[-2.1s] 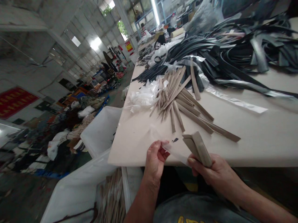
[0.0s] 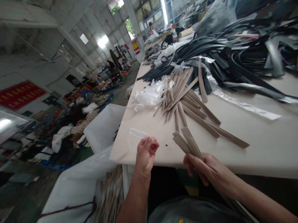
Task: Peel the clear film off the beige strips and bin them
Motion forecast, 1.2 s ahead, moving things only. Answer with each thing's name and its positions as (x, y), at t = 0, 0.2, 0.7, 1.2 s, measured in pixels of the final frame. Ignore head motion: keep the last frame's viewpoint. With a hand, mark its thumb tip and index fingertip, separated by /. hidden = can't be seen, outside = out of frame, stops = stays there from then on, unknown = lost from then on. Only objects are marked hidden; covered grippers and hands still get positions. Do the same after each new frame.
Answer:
bunch of beige strips: (197, 155) (191, 157) (190, 161) (187, 162)
clear film sleeve: (139, 134) (144, 137) (148, 138) (150, 137)
left hand: (151, 138)/(152, 141) (154, 136)/(156, 138) (161, 139)/(163, 140) (165, 143)/(166, 144)
right hand: (186, 154)/(186, 168) (183, 159)/(185, 175) (182, 165)/(190, 181) (179, 165)/(188, 182)

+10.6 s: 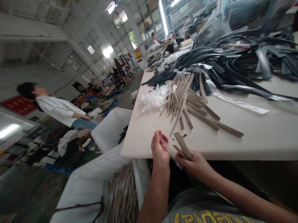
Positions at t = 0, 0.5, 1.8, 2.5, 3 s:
bunch of beige strips: (186, 154) (200, 142) (205, 133) (197, 140) (190, 135)
clear film sleeve: (168, 147) (180, 142) (174, 130) (165, 129) (166, 123)
beige strip: hidden hidden hidden (189, 137) (182, 136)
left hand: (155, 131)/(157, 132) (178, 140)/(180, 141) (189, 133)/(191, 139) (176, 130)/(178, 133) (174, 127)/(175, 132)
right hand: (175, 156)/(178, 160) (188, 147)/(192, 154) (196, 134)/(197, 141) (188, 140)/(191, 148) (181, 137)/(185, 148)

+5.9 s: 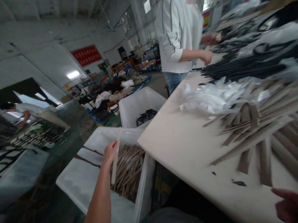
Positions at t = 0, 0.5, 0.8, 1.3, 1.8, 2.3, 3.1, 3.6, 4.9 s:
bunch of beige strips: hidden hidden hidden (271, 192) (257, 179) (267, 205) (275, 220) (267, 200) hidden
clear film sleeve: hidden (185, 106) (188, 103) (218, 153) (236, 181) (218, 146) (199, 122) (232, 145) (208, 150)
beige strip: hidden hidden hidden hidden hidden (255, 184) (245, 190) (247, 174) (217, 164)
left hand: (119, 139)/(119, 141) (180, 109)/(178, 109) (187, 105)/(186, 108) (218, 160)/(216, 166) (251, 193)/(248, 199) (225, 153)/(222, 155) (222, 151)/(217, 151) (247, 170)/(247, 174) (225, 169)/(228, 168)

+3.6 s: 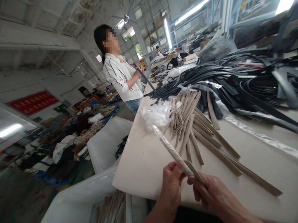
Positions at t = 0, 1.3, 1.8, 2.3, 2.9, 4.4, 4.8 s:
bunch of beige strips: (197, 177) hidden hidden hidden (208, 169) (218, 170) (199, 156)
clear film sleeve: (169, 147) (158, 159) (67, 181) hidden hidden hidden hidden
beige strip: (183, 164) (166, 168) (72, 187) hidden hidden hidden hidden
clear film sleeve: hidden hidden hidden hidden (157, 118) (166, 137) (175, 157)
left hand: (179, 162)/(183, 165) (167, 170)/(173, 167) (77, 186)/(84, 181) (110, 171)/(110, 168) (165, 124)/(165, 122) (156, 143)/(156, 144) (165, 151)/(166, 152)

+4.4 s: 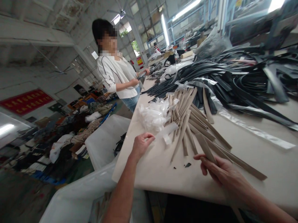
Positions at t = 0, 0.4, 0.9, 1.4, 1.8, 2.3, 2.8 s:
bunch of beige strips: (212, 160) (194, 147) (193, 151) (194, 153) (191, 160) (186, 169) (181, 170)
clear film sleeve: (164, 131) (172, 150) (175, 146) (178, 151) (155, 148) (149, 154) (159, 158)
left hand: (154, 138)/(154, 138) (162, 144)/(164, 145) (173, 151)/(174, 154) (183, 159)/(181, 161) (148, 136)/(150, 137) (150, 145)/(150, 147) (166, 155)/(166, 156)
right hand: (200, 157)/(194, 159) (183, 151)/(184, 149) (181, 147)/(190, 160) (183, 149)/(189, 161) unknown

